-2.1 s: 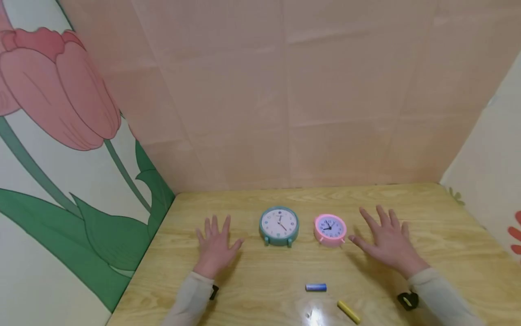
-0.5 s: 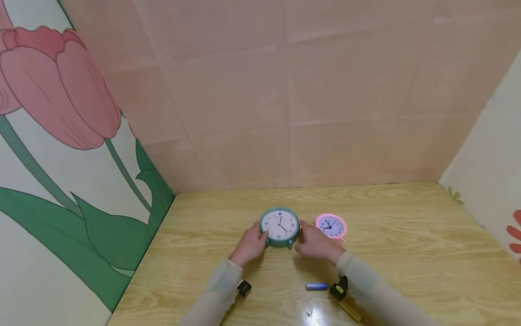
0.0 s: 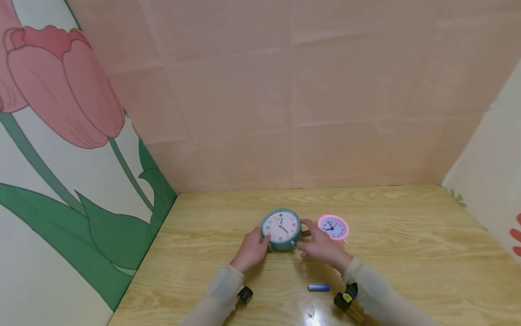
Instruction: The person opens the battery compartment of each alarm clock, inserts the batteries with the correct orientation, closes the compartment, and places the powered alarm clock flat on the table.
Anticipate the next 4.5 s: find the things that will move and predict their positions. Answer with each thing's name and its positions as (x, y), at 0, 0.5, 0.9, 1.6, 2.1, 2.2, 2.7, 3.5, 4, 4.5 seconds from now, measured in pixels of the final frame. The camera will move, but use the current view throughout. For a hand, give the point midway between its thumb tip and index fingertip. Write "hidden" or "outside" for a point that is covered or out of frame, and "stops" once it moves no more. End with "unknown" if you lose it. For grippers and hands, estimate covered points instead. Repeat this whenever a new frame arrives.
teal alarm clock: (282, 228) (283, 230) (285, 229) (282, 233) (279, 231) (277, 232) (273, 233) (274, 242) stops
left hand: (278, 237) (281, 241) (285, 243) (287, 225) (286, 228) (288, 231) (279, 222) (271, 239) stops
right hand: (307, 233) (309, 228) (305, 225) (294, 230) (290, 236) (290, 237) (288, 242) (292, 257) stops

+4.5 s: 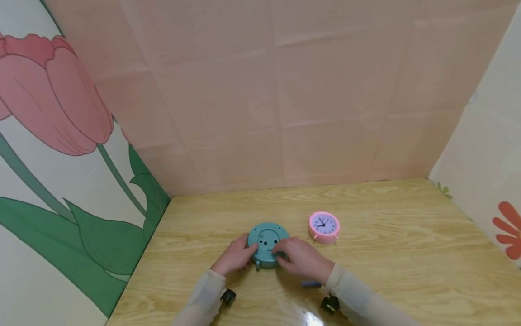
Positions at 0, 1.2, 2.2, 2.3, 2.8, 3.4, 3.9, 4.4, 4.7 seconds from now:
teal battery cover: (268, 249) (266, 248) (266, 248) (266, 248) (266, 248) (265, 248) (264, 244) (283, 239) (294, 245)
right hand: (284, 257) (276, 249) (275, 250) (275, 251) (275, 251) (276, 250) (276, 246) (292, 243) (306, 247)

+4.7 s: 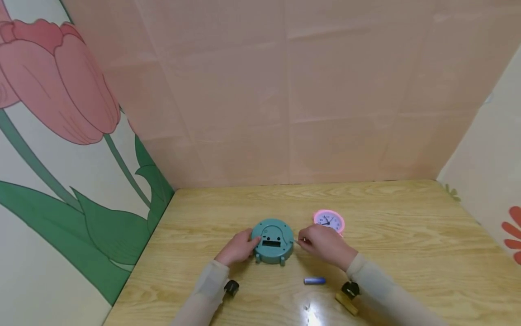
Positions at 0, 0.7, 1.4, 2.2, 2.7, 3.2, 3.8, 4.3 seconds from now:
teal battery cover: (298, 242) (301, 254) stops
blue battery: (314, 281) (314, 281) (314, 281) (314, 281) (315, 282) (308, 270) (299, 255) (283, 240)
right hand: (310, 245) (315, 255) (312, 257) (310, 262) (309, 278) (313, 278) (297, 247) (284, 233)

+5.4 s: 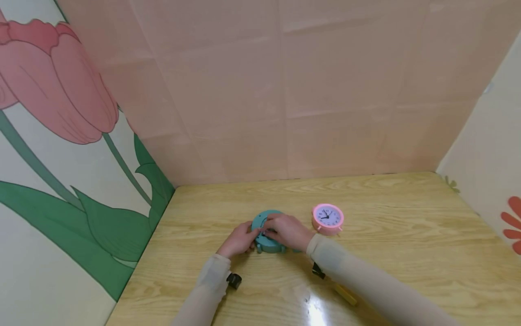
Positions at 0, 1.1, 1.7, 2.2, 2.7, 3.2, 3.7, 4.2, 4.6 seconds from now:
right hand: (272, 235) (274, 236) (276, 238) (274, 236) (274, 237) (274, 236) (278, 218) stops

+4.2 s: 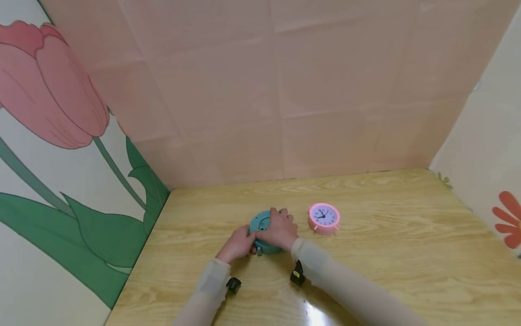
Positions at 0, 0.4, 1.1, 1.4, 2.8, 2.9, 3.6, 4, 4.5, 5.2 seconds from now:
right hand: (272, 221) (272, 220) (276, 220) (276, 221) (271, 220) (271, 221) (276, 220) (278, 220) (273, 222) (269, 234)

